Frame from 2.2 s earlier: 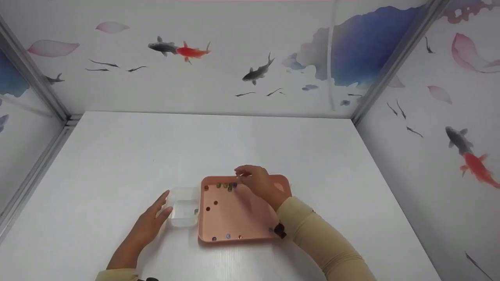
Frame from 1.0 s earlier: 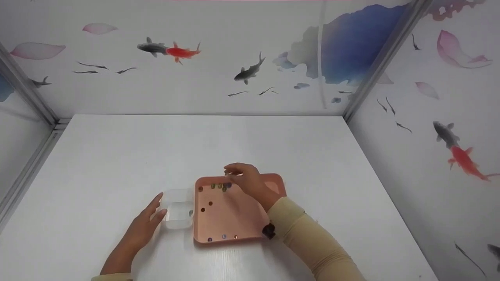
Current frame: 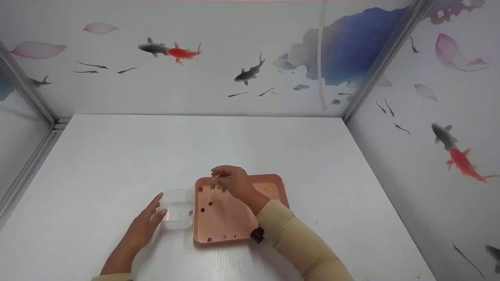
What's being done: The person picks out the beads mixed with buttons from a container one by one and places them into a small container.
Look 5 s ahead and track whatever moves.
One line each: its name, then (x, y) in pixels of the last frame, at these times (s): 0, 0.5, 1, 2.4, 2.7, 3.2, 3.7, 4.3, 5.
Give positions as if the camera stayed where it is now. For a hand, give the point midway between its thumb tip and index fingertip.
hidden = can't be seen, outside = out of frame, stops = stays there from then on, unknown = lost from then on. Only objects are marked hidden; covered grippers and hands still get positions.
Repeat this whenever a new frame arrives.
pale translucent glass bead: (214, 177) (208, 181) (202, 184) (187, 193) (184, 195) (181, 197) stops
right hand: (217, 176) (211, 179) (204, 182) (188, 191) (186, 193) (184, 196) stops

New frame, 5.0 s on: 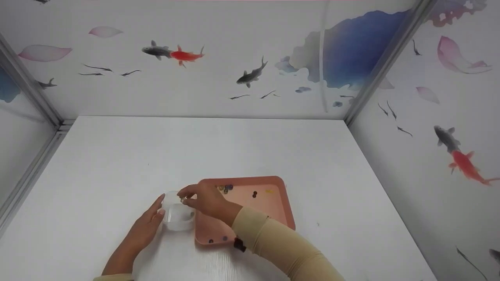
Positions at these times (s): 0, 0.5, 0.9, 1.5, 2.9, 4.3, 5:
pale translucent glass bead: (183, 200) (191, 218) stops
right hand: (186, 199) (184, 202) (183, 200) (184, 197) (201, 190) (220, 183) (228, 184)

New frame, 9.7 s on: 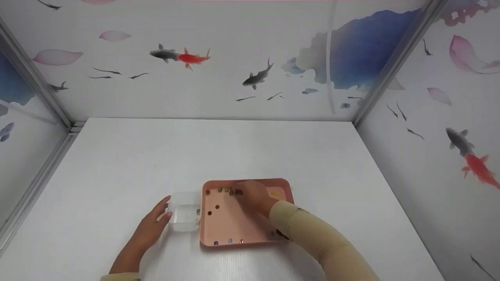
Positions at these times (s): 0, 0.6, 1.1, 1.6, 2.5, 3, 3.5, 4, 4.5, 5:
blue glass bead: (237, 190) (237, 191) (237, 190) (237, 186) (238, 178) (236, 175) (232, 175) (228, 176) (223, 176) (219, 178)
right hand: (239, 191) (239, 189) (240, 188) (240, 186) (239, 179) (239, 174) (234, 174) (230, 175) (225, 175) (221, 178)

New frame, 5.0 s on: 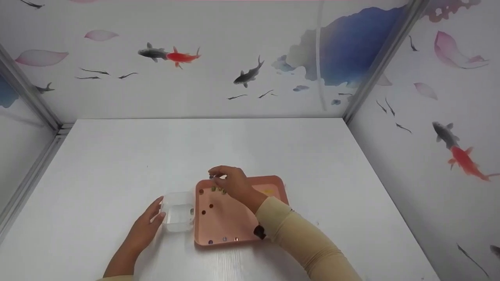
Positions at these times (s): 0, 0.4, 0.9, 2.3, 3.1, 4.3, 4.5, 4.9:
blue glass bead: (212, 177) (208, 178) (202, 181) (185, 193) (179, 201) (177, 206) (177, 207) (186, 218)
right hand: (214, 177) (211, 178) (205, 181) (190, 192) (184, 199) (181, 206) stops

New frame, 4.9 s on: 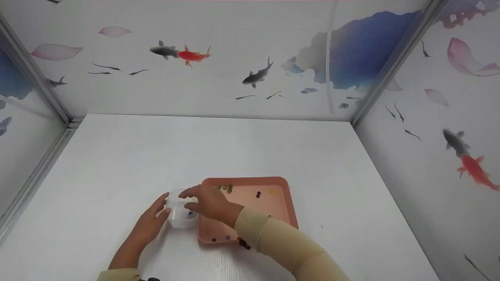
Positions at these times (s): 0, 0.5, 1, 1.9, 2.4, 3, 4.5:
right hand: (187, 202) (185, 197) (190, 195) (203, 190) (209, 189) (216, 188) (230, 187)

